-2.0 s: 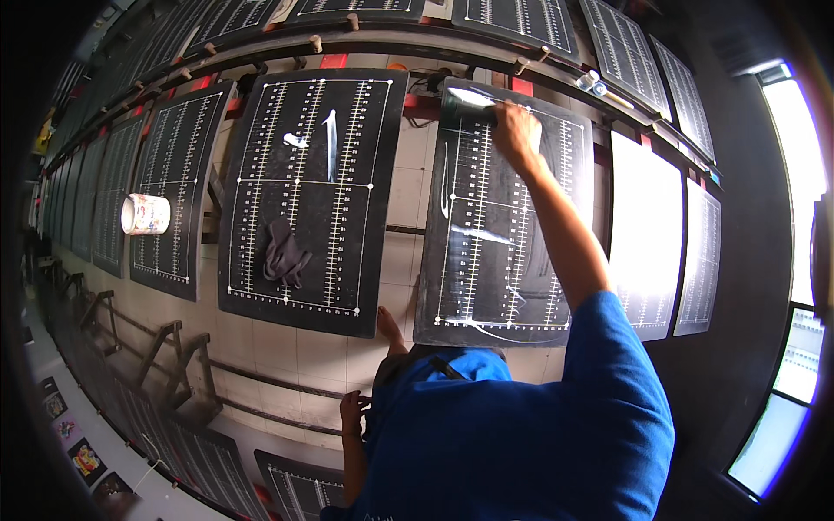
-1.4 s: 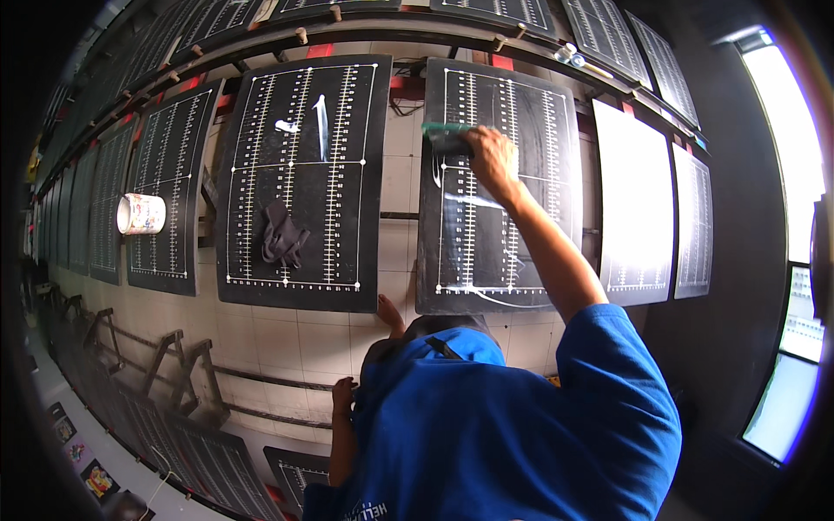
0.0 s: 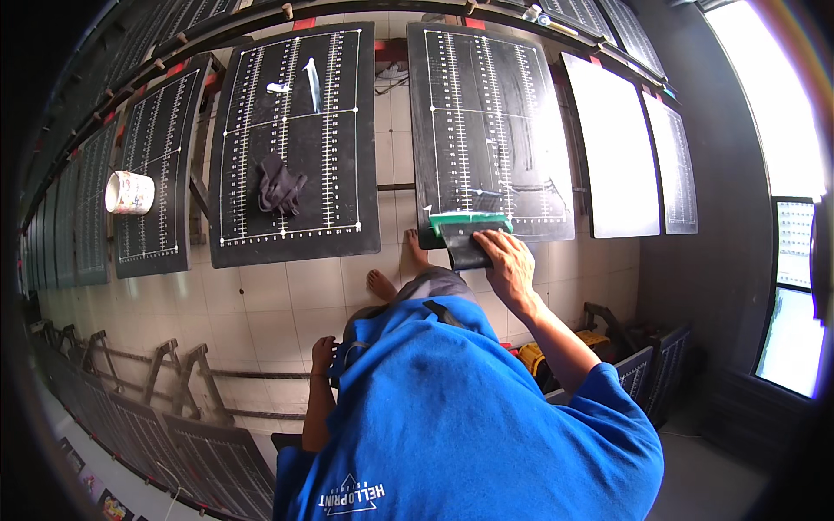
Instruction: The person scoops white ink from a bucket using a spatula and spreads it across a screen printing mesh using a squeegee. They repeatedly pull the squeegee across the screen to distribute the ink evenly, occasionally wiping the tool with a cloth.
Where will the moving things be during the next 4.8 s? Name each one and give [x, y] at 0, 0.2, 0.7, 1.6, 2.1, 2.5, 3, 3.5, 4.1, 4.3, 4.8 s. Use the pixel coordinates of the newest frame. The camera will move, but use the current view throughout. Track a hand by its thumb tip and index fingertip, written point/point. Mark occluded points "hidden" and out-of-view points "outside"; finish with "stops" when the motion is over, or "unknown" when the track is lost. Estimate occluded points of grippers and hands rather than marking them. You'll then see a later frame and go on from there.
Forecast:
squeegee with green blade and black handle: [470, 238] [470, 236] [468, 259] [458, 215] [456, 65] [478, 122] [475, 53] [486, 88] [497, 84] [499, 172] [515, 158]
left hand: [332, 337]/[335, 336] [330, 333]/[334, 334] [336, 340]/[338, 338] [342, 339]/[345, 340] [344, 343]/[349, 343] [358, 336]/[362, 336] [351, 338]/[354, 341] [357, 326]/[361, 329] [365, 337]/[368, 340] [364, 318]/[368, 320] [372, 354]/[372, 352]
right hand: [492, 256]/[478, 233] [488, 254]/[475, 231] [490, 276]/[473, 254] [477, 231]/[461, 207] [474, 72]/[465, 64] [493, 136]/[485, 115] [466, 60]/[473, 55] [505, 91]/[498, 87] [511, 104]/[500, 91] [516, 188]/[505, 166] [532, 173]/[522, 155]

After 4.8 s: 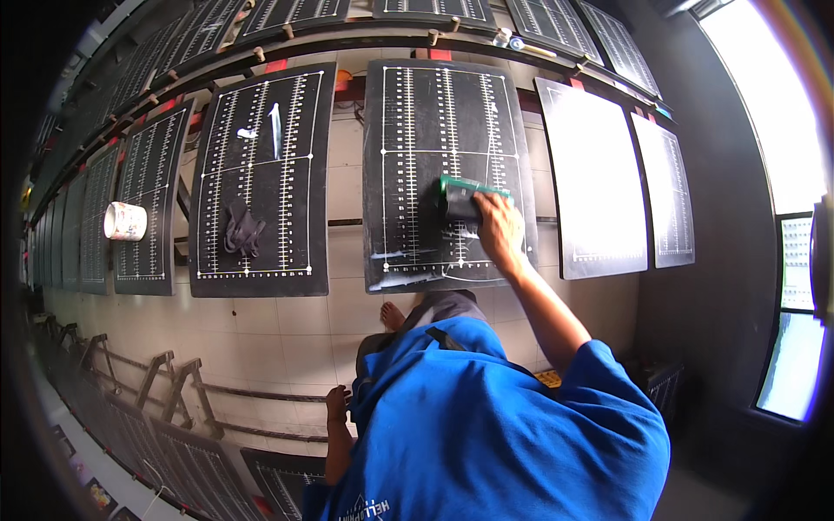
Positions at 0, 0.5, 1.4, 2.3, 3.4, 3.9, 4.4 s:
squeegee with green blade and black handle: [470, 199] [458, 179] [489, 223] [487, 96] [482, 88] [475, 72] [495, 103]
left hand: [343, 383]/[345, 382] [355, 375]/[359, 375] [365, 356]/[367, 356] [354, 372]/[357, 372] [368, 379]/[373, 380] [365, 372]/[370, 374] [359, 368]/[361, 369]
right hand: [489, 214]/[478, 195] [472, 189]/[461, 172] [506, 241]/[495, 217] [489, 105]/[486, 97] [486, 97]/[482, 89] [482, 76]/[477, 73] [505, 107]/[496, 100]

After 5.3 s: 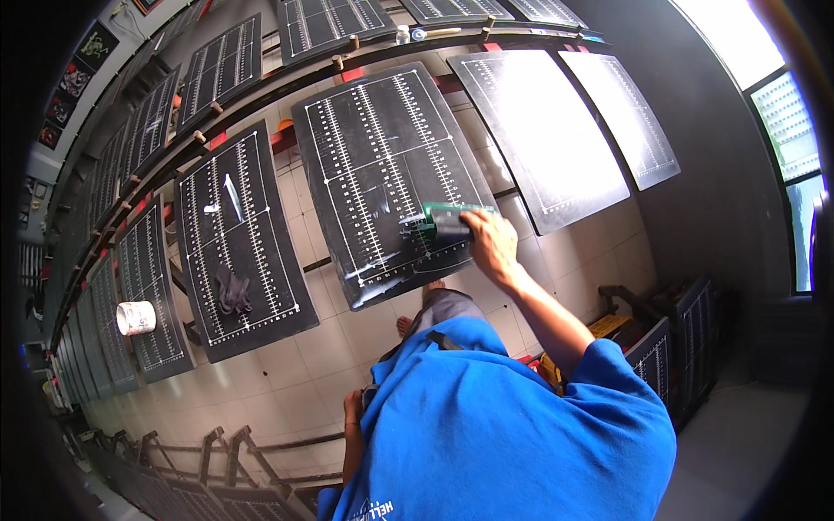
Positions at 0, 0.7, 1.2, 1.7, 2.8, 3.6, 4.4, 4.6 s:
squeegee with green blade and black handle: [457, 220] [473, 212] [398, 241] [397, 255] [421, 202] [387, 273] [384, 239] [390, 179]
left hand: [360, 388]/[365, 390] [325, 386]/[328, 386] [266, 368]/[271, 368] [261, 377]/[266, 379] [272, 368]/[277, 370] [280, 361]/[286, 364] [291, 428]/[297, 430] [303, 440]/[309, 442]
right hand: [474, 229]/[464, 216] [475, 236]/[475, 213] [408, 267]/[409, 246] [392, 279]/[398, 261] [426, 223]/[427, 207] [399, 284]/[389, 260] [399, 247]/[386, 228] [409, 189]/[397, 175]

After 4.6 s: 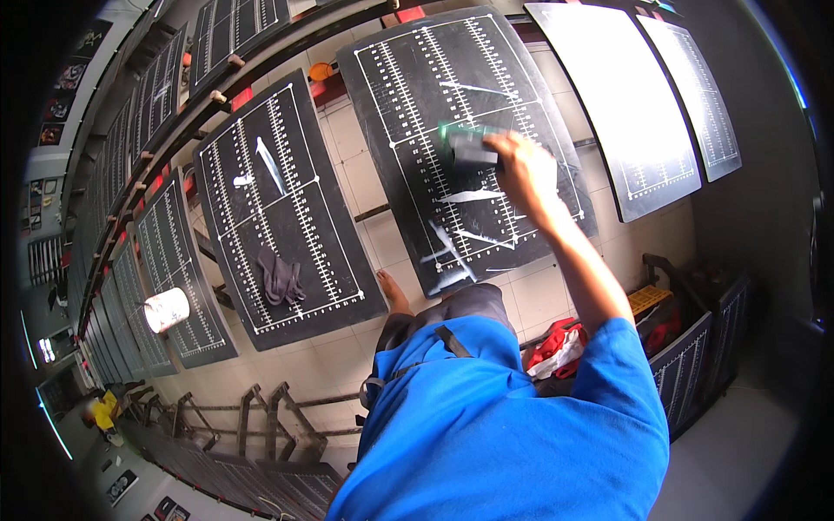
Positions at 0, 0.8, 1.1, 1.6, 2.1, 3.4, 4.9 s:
squeegee with green blade and black handle: [478, 146] [483, 225] [490, 245] [461, 218] [453, 220] [470, 280] [441, 78]
left hand: [360, 420]/[364, 419] [388, 426]/[393, 426] [389, 428]/[395, 428] [383, 429]/[391, 430] [381, 443]/[391, 442] [373, 384]/[380, 381] [262, 295]/[265, 288]
right hand: [501, 160]/[488, 143] [502, 238]/[484, 215] [515, 259]/[495, 238] [482, 233]/[464, 210] [483, 231]/[457, 206] [491, 293]/[472, 272] [468, 82]/[454, 69]

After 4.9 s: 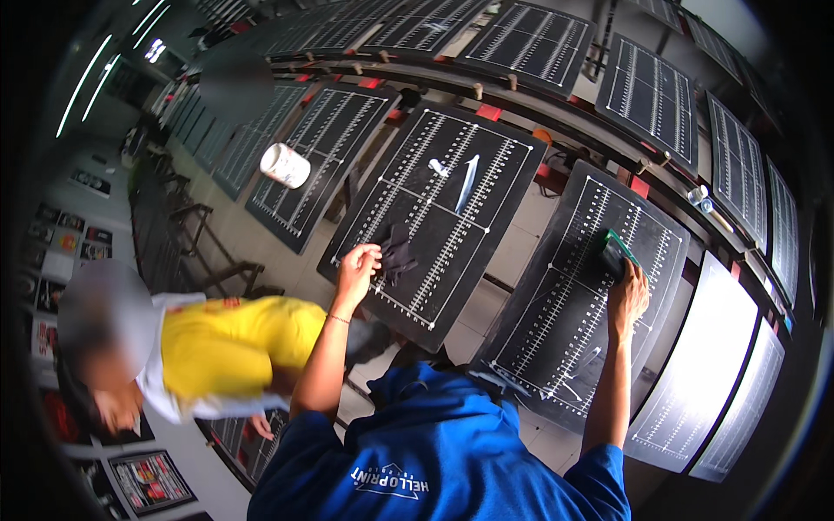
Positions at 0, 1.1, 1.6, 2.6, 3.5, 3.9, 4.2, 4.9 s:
squeegee with green blade and black handle: [618, 257] [598, 272] [632, 250] [592, 350] [441, 216] [452, 213] [498, 246] [525, 369]
left hand: [373, 252]/[379, 250] [387, 254]/[392, 256] [382, 257]/[386, 260] [360, 248]/[366, 249] [323, 285]/[330, 286] [331, 270]/[339, 272] [335, 267]/[343, 268] [362, 252]/[370, 253]
right hand: [629, 277]/[630, 259] [611, 293]/[615, 275] [637, 276]/[642, 260] [596, 361]/[592, 361] [452, 232]/[457, 227] [463, 229]/[473, 219] [502, 271]/[521, 263] [531, 382]/[540, 383]

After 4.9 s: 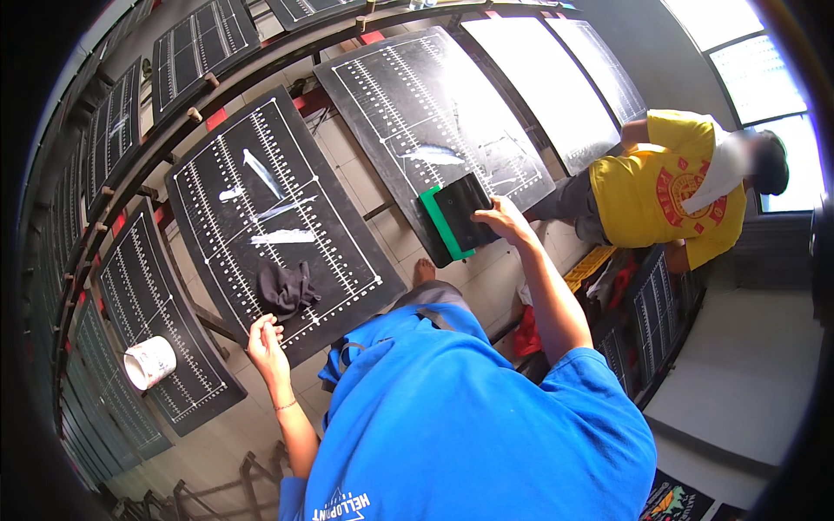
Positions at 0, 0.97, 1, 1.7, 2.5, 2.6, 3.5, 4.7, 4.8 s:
squeegee with green blade and black handle: [457, 218] [523, 189] [522, 184] [507, 152] [452, 85] [459, 91] [462, 167] [219, 164] [213, 145]
left hand: [265, 322]/[270, 315] [374, 324]/[373, 318] [376, 322]/[375, 315] [380, 336]/[380, 331] [380, 357]/[380, 351] [372, 351]/[372, 345] [277, 380]/[282, 376] [323, 420]/[325, 414] [319, 418]/[320, 410]
right hand: [474, 216]/[477, 211] [540, 181]/[531, 170] [539, 177]/[529, 167] [521, 144]/[514, 136] [469, 85]/[466, 81] [478, 90]/[476, 89] [472, 163]/[471, 165] [232, 154]/[236, 152] [222, 135]/[220, 131]

